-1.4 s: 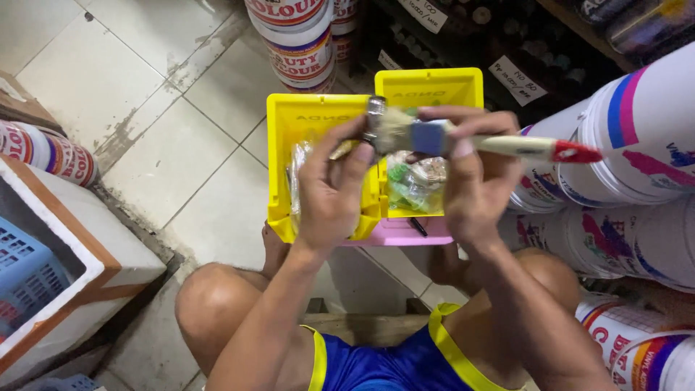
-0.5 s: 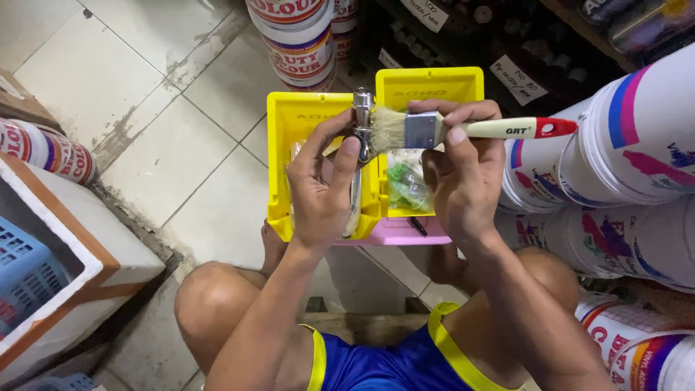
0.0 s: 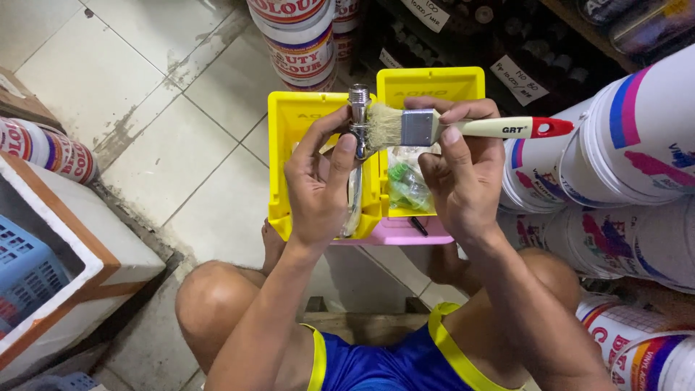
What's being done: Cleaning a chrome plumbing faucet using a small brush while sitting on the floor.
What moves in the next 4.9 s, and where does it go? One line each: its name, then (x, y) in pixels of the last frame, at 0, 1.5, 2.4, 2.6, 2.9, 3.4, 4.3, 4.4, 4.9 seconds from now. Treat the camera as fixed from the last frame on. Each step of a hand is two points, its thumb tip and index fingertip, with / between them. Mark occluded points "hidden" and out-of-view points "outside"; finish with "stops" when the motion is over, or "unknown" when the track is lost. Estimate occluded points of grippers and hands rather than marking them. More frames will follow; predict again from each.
chrome faucet with black lever: (358, 128) (370, 128) (358, 127) (367, 131) (364, 140) (363, 142) (347, 140) (347, 139) (358, 144)
paintbrush with cream and red handle: (467, 128) (473, 152) (458, 157) (467, 166) (473, 169) (473, 172) (427, 202) (424, 203) (462, 180)
left hand: (352, 146)/(353, 114) (361, 145)/(364, 115) (366, 147)/(359, 111) (385, 155)/(370, 112) (390, 166)/(366, 125) (385, 167)/(365, 126) (368, 173)/(356, 118) (367, 178)/(356, 118) (373, 164)/(367, 118)
right hand: (446, 133)/(452, 120) (441, 149)/(450, 140) (420, 158)/(427, 144) (432, 160)/(445, 151) (442, 161)/(457, 157) (436, 162)/(450, 159) (403, 199)/(403, 201) (397, 202)/(397, 204) (440, 170)/(437, 172)

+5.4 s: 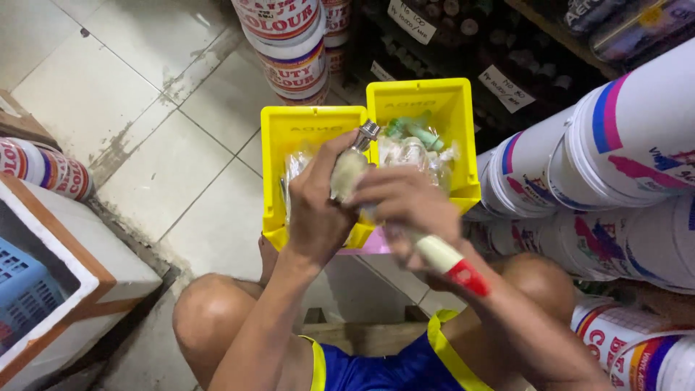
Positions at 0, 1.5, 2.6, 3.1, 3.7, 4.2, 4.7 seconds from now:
paintbrush with cream and red handle: (413, 231) (438, 211) (444, 186) (420, 222) (408, 229) (430, 200) (412, 224)
left hand: (369, 174)/(357, 136) (354, 167)/(371, 149) (343, 186)/(362, 145) (343, 190)/(355, 150) (339, 161)/(345, 147) stops
right hand: (393, 257)/(377, 222) (409, 202)/(392, 205) (414, 176)/(408, 175) (387, 229)/(383, 217) (373, 237)/(373, 228) (397, 209)/(397, 199) (389, 236)/(378, 224)

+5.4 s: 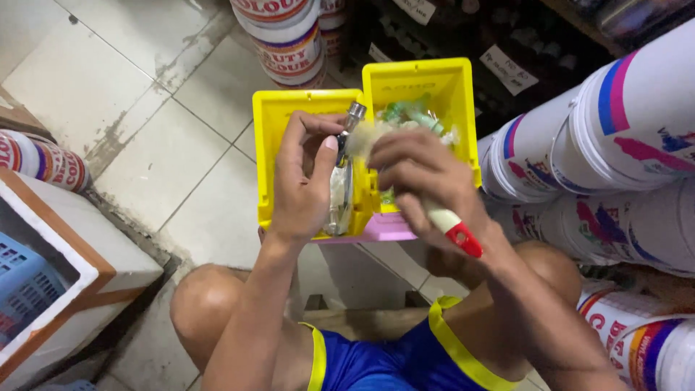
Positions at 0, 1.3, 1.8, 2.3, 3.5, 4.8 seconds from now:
chrome faucet with black lever: (346, 136) (372, 165) (384, 166) (389, 157) (400, 154) (376, 118)
paintbrush with cream and red handle: (418, 195) (421, 208) (460, 190) (470, 186) (478, 185) (450, 167)
left hand: (334, 146)/(338, 133) (353, 171)/(376, 168) (420, 272)/(426, 262) (427, 270)/(422, 259) (418, 275)/(417, 254) (405, 156)/(380, 73)
right hand: (388, 196)/(388, 196) (397, 171)/(380, 141) (411, 164)/(396, 158) (415, 156)/(404, 152) (429, 155)/(414, 148) (417, 125)/(392, 104)

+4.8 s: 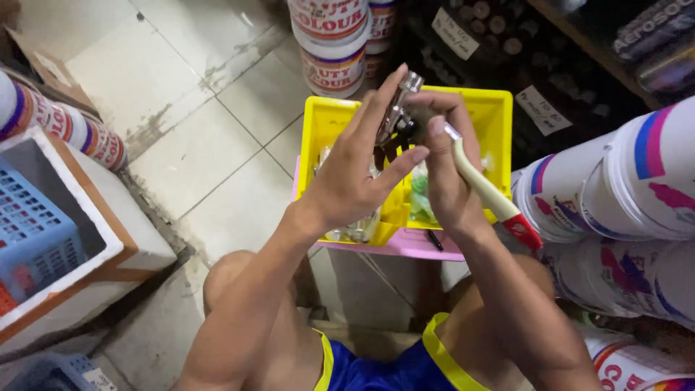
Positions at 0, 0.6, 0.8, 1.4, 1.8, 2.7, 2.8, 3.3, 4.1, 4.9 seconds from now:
chrome faucet with black lever: (395, 115) (372, 124) (373, 129) (380, 128) (371, 126) (358, 126) (372, 131) (389, 146) (377, 134) (367, 130)
paintbrush with cream and red handle: (467, 168) (483, 168) (461, 175) (464, 171) (470, 145) (459, 152) (475, 159) (492, 160) (478, 166) (460, 166)
left hand: (422, 155)/(403, 70) (381, 150)/(389, 73) (378, 159)/(394, 87) (390, 156)/(397, 77) (378, 151)/(386, 76) (367, 147)/(377, 77) (385, 158)/(392, 84) (399, 170)/(404, 95) (387, 158)/(396, 88) (376, 150)/(390, 83)
right hand: (436, 123)/(412, 103) (500, 147)/(439, 102) (446, 141)/(405, 128) (456, 126)/(424, 125) (452, 102)/(411, 124) (439, 112)/(402, 137) (461, 118)/(427, 124) (496, 114)/(455, 115) (469, 121)/(432, 128) (449, 124)/(413, 131)

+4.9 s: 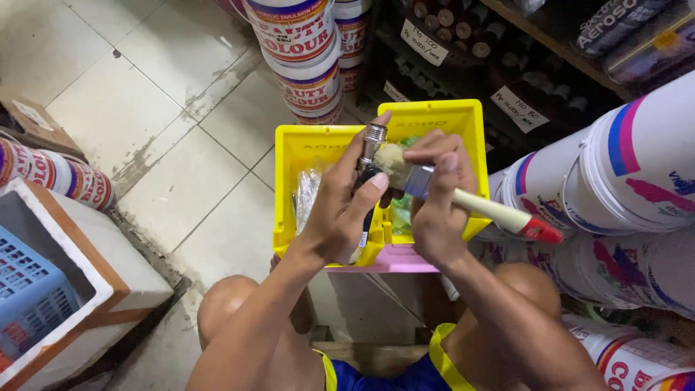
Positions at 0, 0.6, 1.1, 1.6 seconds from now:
chrome faucet with black lever: (368, 163) (387, 176) (379, 171) (358, 162)
paintbrush with cream and red handle: (462, 197) (493, 189) (475, 194) (500, 179)
left hand: (378, 184)/(388, 117) (397, 202)/(409, 129) (391, 195)/(401, 121) (369, 184)/(378, 111)
right hand: (448, 157)/(413, 162) (499, 148)/(451, 148) (459, 149)/(429, 158) (488, 134)/(454, 139)

